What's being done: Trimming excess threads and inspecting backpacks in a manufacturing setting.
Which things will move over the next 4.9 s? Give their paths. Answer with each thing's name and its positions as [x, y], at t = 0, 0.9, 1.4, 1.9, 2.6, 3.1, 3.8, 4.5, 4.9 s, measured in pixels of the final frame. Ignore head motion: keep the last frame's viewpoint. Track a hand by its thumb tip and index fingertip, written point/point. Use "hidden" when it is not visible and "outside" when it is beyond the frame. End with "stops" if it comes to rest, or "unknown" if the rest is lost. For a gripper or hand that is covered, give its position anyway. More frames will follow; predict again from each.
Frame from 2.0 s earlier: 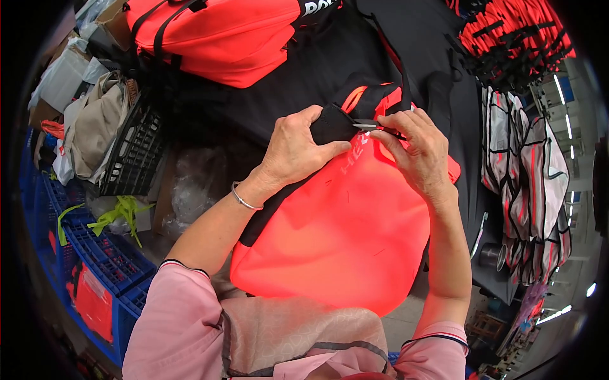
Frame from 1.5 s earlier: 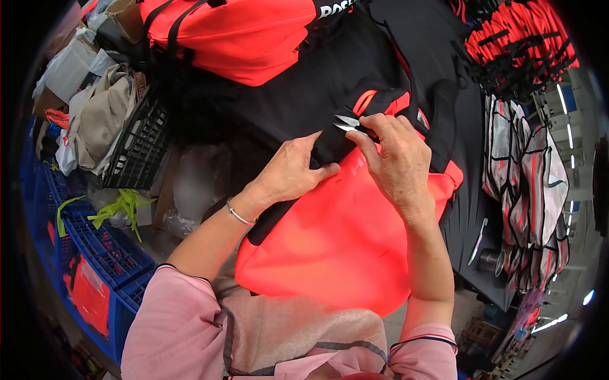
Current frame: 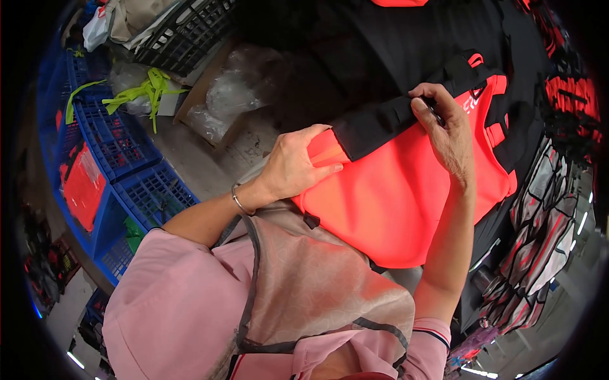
neon red and black HERO backpack: [404, 171] [414, 156] [432, 158] [422, 158] [431, 156] [455, 175] [425, 165] [444, 179] [461, 196]
small thread snips: [433, 109] [461, 132] [428, 86] [425, 82] [423, 80] [518, 183] [521, 149] [489, 188] [508, 231]
left hand: [339, 167]/[334, 133] [379, 133]/[377, 74] [391, 67]/[404, 58] [384, 64]/[387, 59] [368, 75]/[357, 74] [430, 71]/[458, 66] [456, 183]/[476, 168] [553, 88]/[536, 77] [480, 223]/[486, 205]
right hand: [412, 104]/[416, 98] [447, 110]/[441, 102] [407, 78]/[427, 88] [407, 80]/[423, 86] [410, 73]/[421, 80] [518, 172]/[512, 168] [516, 144]/[509, 150] [489, 173]/[495, 169] [511, 213]/[500, 222]

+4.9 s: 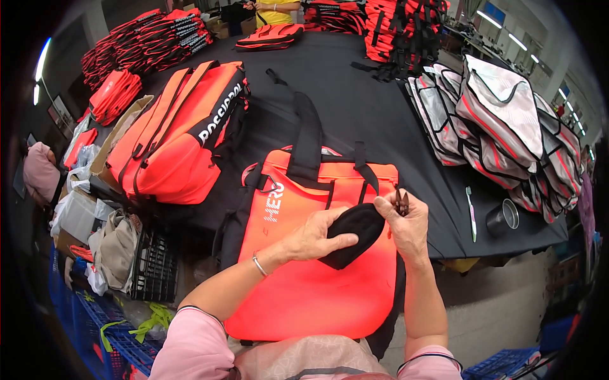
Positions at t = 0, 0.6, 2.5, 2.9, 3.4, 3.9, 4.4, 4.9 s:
neon red and black HERO backpack: [316, 247] [317, 246] [319, 249] [317, 266] [318, 257] stops
small thread snips: [401, 203] [374, 222] [365, 271] [407, 282] [358, 355] [362, 297] [354, 303] [347, 306]
left hand: [358, 239]/[361, 220] [338, 256]/[338, 239] [340, 273]/[342, 259] [291, 306]/[298, 290] [312, 290]/[308, 278] [314, 293]/[311, 280] [331, 323]/[332, 306] [331, 323]/[331, 306]
right hand: [377, 196]/[384, 211] [371, 226]/[367, 221] [361, 271]/[366, 268] [393, 283]/[391, 283] [348, 363]/[347, 359] [346, 298]/[350, 293] [347, 310]/[358, 291] [349, 312]/[353, 296]

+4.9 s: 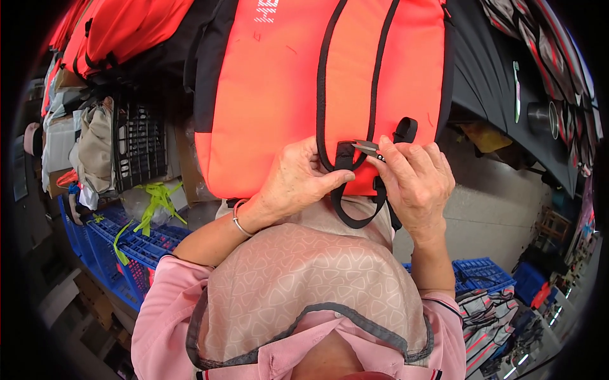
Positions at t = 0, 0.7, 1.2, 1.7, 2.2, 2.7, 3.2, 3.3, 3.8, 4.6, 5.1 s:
neon red and black HERO backpack: [328, 81] [326, 79] [327, 79] [324, 81] [322, 82] [336, 62] [355, 57] [353, 57] [358, 54] [336, 68] [332, 64]
small thread snips: [375, 152] [369, 145] [378, 142] [371, 143] [406, 129] [335, 158] [356, 130] [366, 130] [443, 205] [411, 138] [404, 131]
left hand: [350, 175]/[350, 150] [347, 175]/[349, 153] [349, 173]/[349, 149] [344, 172]/[348, 151] [346, 175]/[349, 151] [323, 150]/[330, 130] [332, 144]/[335, 127] [333, 143]/[335, 126] [340, 145]/[341, 129] [374, 162]/[377, 144] [372, 162]/[377, 143]
right hand: [376, 161]/[385, 137] [385, 152]/[388, 146] [383, 151]/[393, 137] [381, 152]/[389, 140] [381, 147]/[390, 124] [349, 159]/[349, 141] [352, 138]/[358, 128] [355, 140]/[357, 132] [430, 209]/[429, 214] [386, 141]/[404, 126] [398, 140]/[412, 124]

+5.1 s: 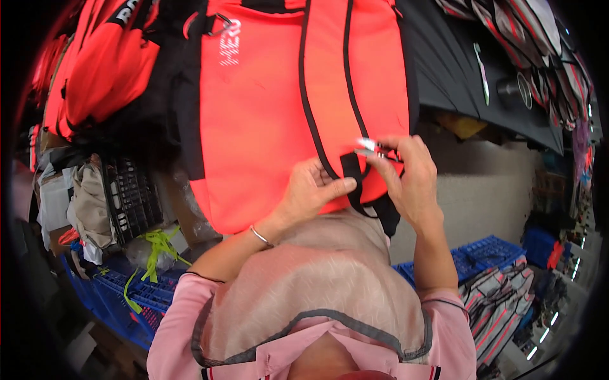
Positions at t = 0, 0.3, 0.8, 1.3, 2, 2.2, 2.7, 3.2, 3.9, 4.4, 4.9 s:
neon red and black HERO backpack: [300, 100] [295, 98] [289, 92] [294, 91] [288, 93] [284, 86] [289, 99] [293, 91] [295, 96] [295, 96] [301, 106]
small thread snips: [376, 150] [401, 135] outside outside outside outside [341, 28] [372, 45] [345, 120] [338, 123] [335, 116]
left hand: [352, 184]/[355, 165] [345, 196]/[351, 178] [270, 29]/[266, 10] [272, 46]/[261, 49] [225, 6]/[234, 4] outside outside [322, 96]/[317, 73] [312, 131]/[307, 111] [314, 138]/[309, 117] [313, 131]/[306, 110]
right hand: [372, 160]/[382, 142] [389, 138]/[397, 127] outside/[334, 1] outside/[324, 1] outside outside/[283, 16] [306, 26]/[308, 24] [338, 48]/[336, 44] [346, 125]/[346, 115] [337, 127]/[342, 120] [339, 121]/[344, 116]

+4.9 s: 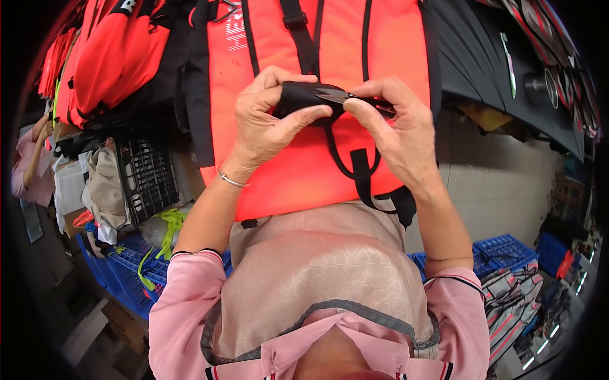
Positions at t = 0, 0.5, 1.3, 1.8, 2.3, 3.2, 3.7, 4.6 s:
neon red and black HERO backpack: [314, 85] [307, 80] [304, 78] [302, 80] [301, 85] [302, 94] [294, 96] [300, 108]
small thread snips: [350, 98] [358, 109] [340, 104] [332, 93] [338, 97] [369, 125] [366, 195] [289, 206]
left hand: [327, 112]/[320, 90] [329, 123]/[325, 102] [333, 116]/[327, 103] [337, 122]/[329, 107] [336, 131]/[323, 117] [330, 166]/[320, 151] [295, 162]/[290, 138] [288, 205]/[290, 193]
right hand: [354, 103]/[360, 98] [357, 116]/[364, 107] [343, 112]/[353, 96] [342, 101]/[343, 85] [346, 102]/[350, 89] [347, 139]/[354, 110] [334, 189]/[335, 173] [298, 190]/[289, 189]

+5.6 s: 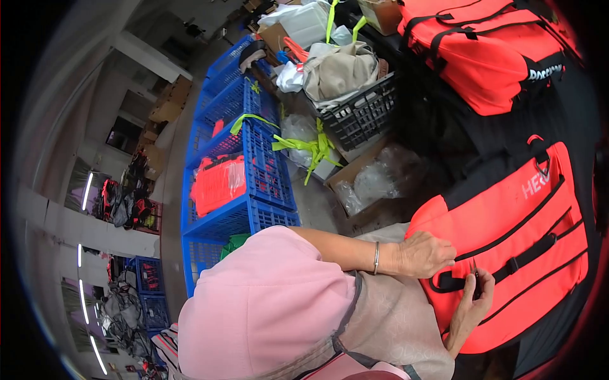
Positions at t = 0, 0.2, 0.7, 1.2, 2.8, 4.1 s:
neon red and black HERO backpack: [504, 242] [508, 242] [507, 240] [504, 248] [500, 252] [510, 260]
small thread snips: [476, 277] [474, 276] [470, 270] [449, 254] [455, 272] [466, 348]
left hand: [449, 266]/[442, 259] [448, 262]/[440, 255] [437, 241]/[437, 237] [438, 237]/[436, 232] [431, 268]/[439, 259] [470, 283]/[464, 285]
right hand: [472, 275]/[476, 272] [470, 275]/[476, 270] [461, 270]/[475, 266] [441, 258]/[456, 259] [448, 274]/[462, 274] [455, 337]/[459, 326]

